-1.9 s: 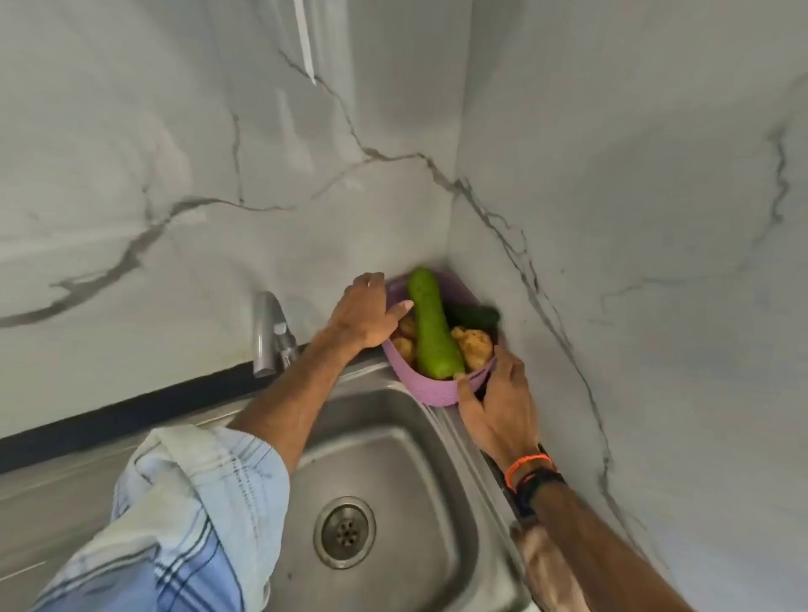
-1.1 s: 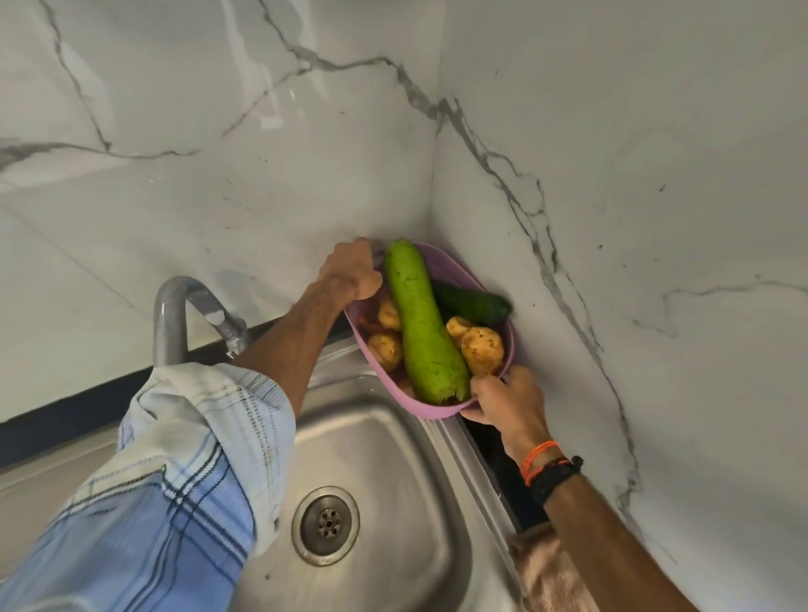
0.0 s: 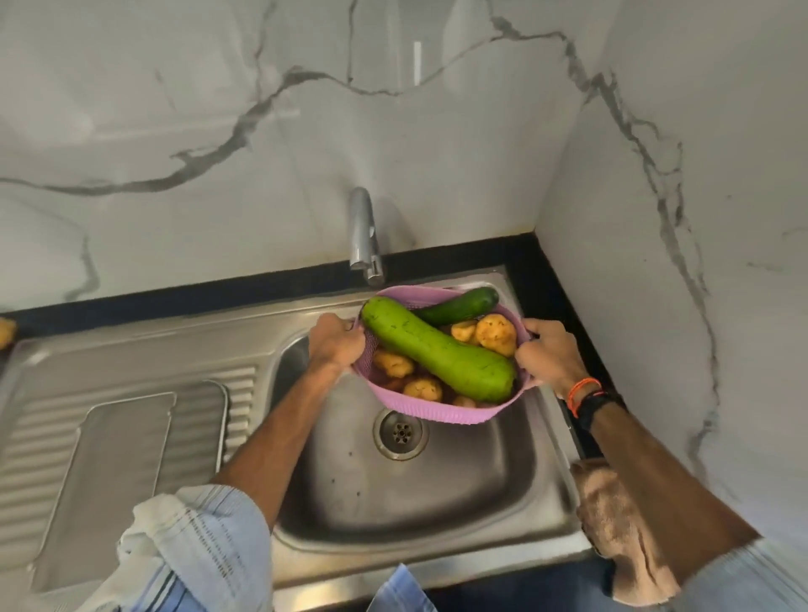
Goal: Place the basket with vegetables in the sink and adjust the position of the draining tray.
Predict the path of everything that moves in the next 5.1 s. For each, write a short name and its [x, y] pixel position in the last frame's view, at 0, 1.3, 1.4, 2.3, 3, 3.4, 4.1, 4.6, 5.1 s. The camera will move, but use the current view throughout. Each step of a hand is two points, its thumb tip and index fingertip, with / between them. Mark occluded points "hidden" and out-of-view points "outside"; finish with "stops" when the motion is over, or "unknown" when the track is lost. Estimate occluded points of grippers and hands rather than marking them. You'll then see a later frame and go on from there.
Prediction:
purple basket of vegetables: [441, 353] [397, 379] [398, 379] [407, 368] stops
metal mesh draining tray: [126, 486] [126, 486] [126, 486] [126, 486] [126, 486] [136, 499] [115, 464] [59, 452] [152, 477]
left hand: [362, 326]/[358, 343] [331, 384]/[331, 392] [333, 386]/[334, 389] [322, 417]/[293, 405] [119, 447]/[107, 464] [65, 471]/[78, 494] [24, 468]/[22, 475] outside [7, 547]/[21, 484]
right hand: [525, 354]/[502, 334] [451, 361]/[439, 348] [449, 362]/[439, 349] [413, 398]/[410, 371] [246, 439]/[253, 420] [172, 451]/[199, 473] [124, 449]/[147, 444] [109, 404]/[89, 407] [180, 504]/[165, 479]

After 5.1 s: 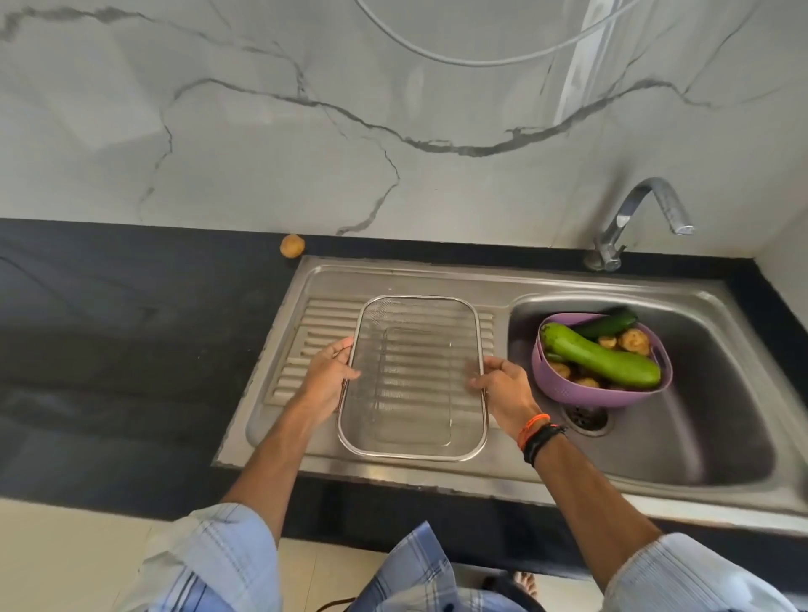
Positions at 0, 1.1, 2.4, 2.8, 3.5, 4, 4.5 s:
yellow-brown potato: [292, 246] [292, 246] [311, 255] [345, 260] [424, 273] [575, 315] [606, 336]
left hand: [356, 383]/[352, 345] [314, 313]/[297, 301] [322, 269]/[306, 247] [315, 262]/[311, 241] [441, 290]/[421, 258] [595, 337]/[565, 306] [634, 351]/[612, 336]
right hand: [473, 391]/[465, 368] [371, 293]/[373, 272] [340, 273]/[345, 261] [346, 277]/[346, 267] [426, 275]/[429, 270] [583, 332]/[580, 319] [615, 347]/[609, 334]

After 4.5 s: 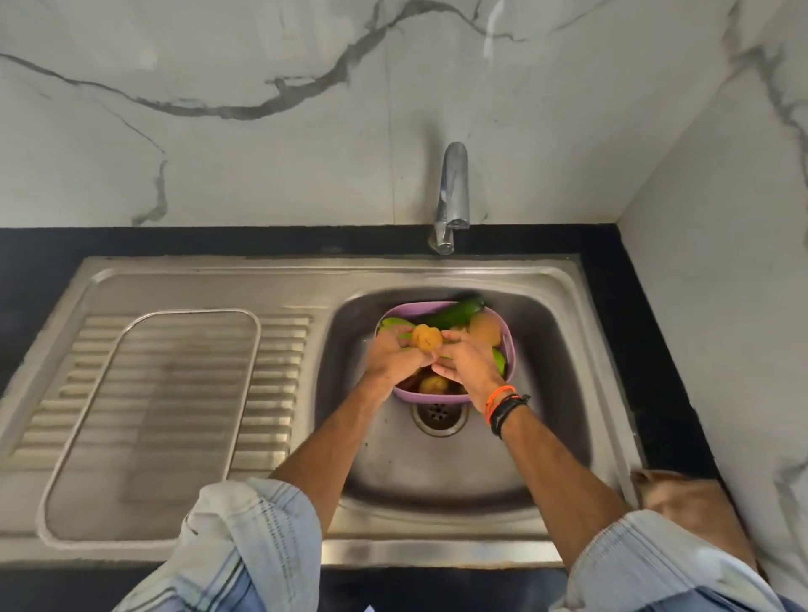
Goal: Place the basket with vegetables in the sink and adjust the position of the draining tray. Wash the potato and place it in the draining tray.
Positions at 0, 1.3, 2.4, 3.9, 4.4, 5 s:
yellow-brown potato: [427, 339] [441, 302] [439, 312] [424, 329] [434, 331] [437, 330]
left hand: [446, 361]/[429, 342] [436, 310]/[447, 302] [432, 316]/[432, 300] [427, 331]/[437, 321] [435, 335]/[445, 334] [443, 333]/[442, 327]
right hand: [432, 354]/[434, 335] [435, 252]/[446, 228] [438, 308]/[445, 291] [429, 301]/[419, 304] [445, 301]/[430, 305] [446, 304]/[434, 308]

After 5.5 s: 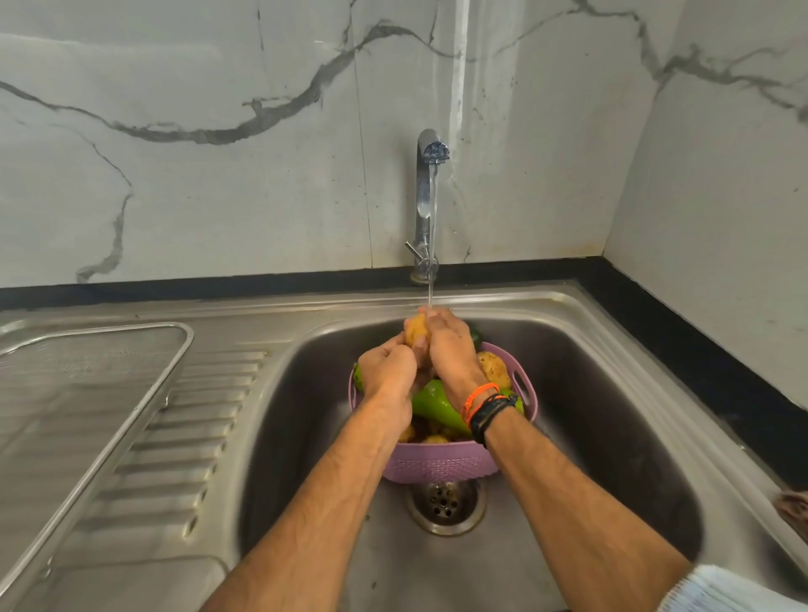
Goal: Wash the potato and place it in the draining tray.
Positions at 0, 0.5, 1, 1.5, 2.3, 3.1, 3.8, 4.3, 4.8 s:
left hand: [425, 351]/[428, 331] [425, 344]/[427, 327] [427, 353]/[413, 322] [423, 351]/[407, 324] [421, 358]/[422, 316] [422, 361]/[424, 321] [443, 346]/[425, 325] [418, 340]/[418, 336] [415, 335]/[415, 325]
right hand: [431, 315]/[410, 312] [431, 314]/[415, 307] [439, 312]/[415, 308] [432, 312]/[411, 308] [441, 306]/[424, 318] [439, 305]/[423, 320] [441, 313]/[421, 324] [418, 316]/[417, 319] [420, 323]/[422, 323]

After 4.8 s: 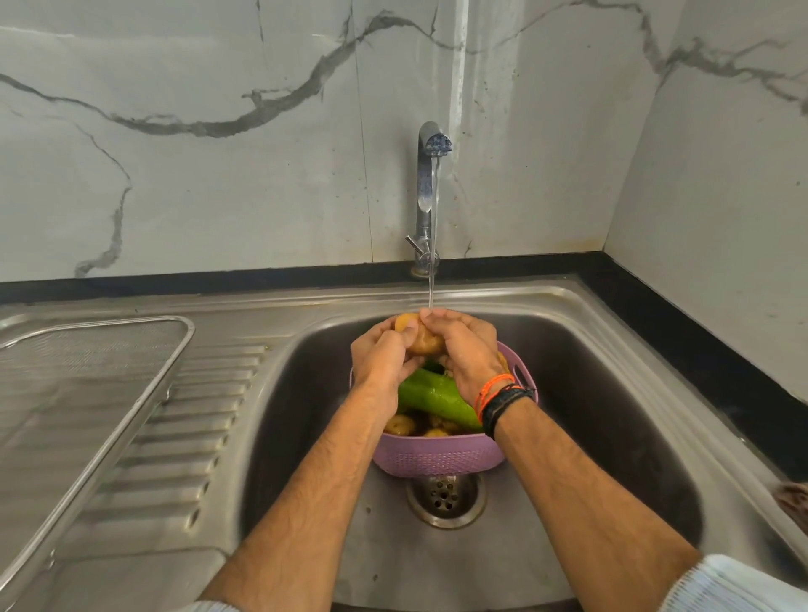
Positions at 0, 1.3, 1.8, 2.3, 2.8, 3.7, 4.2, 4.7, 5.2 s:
left hand: [416, 328]/[416, 318] [421, 344]/[420, 319] [423, 340]/[419, 321] [422, 328]/[425, 331] [421, 337]/[420, 332] [423, 339]/[414, 315] [422, 318]/[426, 315] [425, 333]/[424, 313] [423, 328]/[422, 308]
right hand: [421, 316]/[423, 317] [428, 303]/[420, 311] [432, 300]/[421, 311] [425, 315]/[414, 315] [417, 310]/[407, 304] [432, 299]/[418, 310] [415, 351]/[415, 313] [429, 359]/[423, 312] [419, 354]/[428, 304]

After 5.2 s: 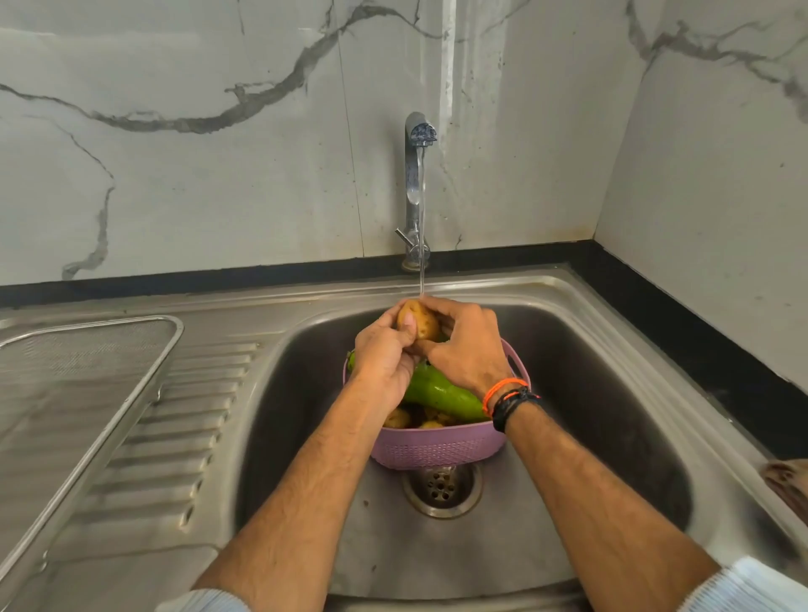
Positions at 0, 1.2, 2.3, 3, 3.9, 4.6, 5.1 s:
left hand: [414, 321]/[413, 302] [420, 324]/[412, 300] [417, 326]/[403, 305] [428, 333]/[403, 302] [430, 323]/[399, 304] [411, 323]/[415, 316] [415, 319]/[412, 314]

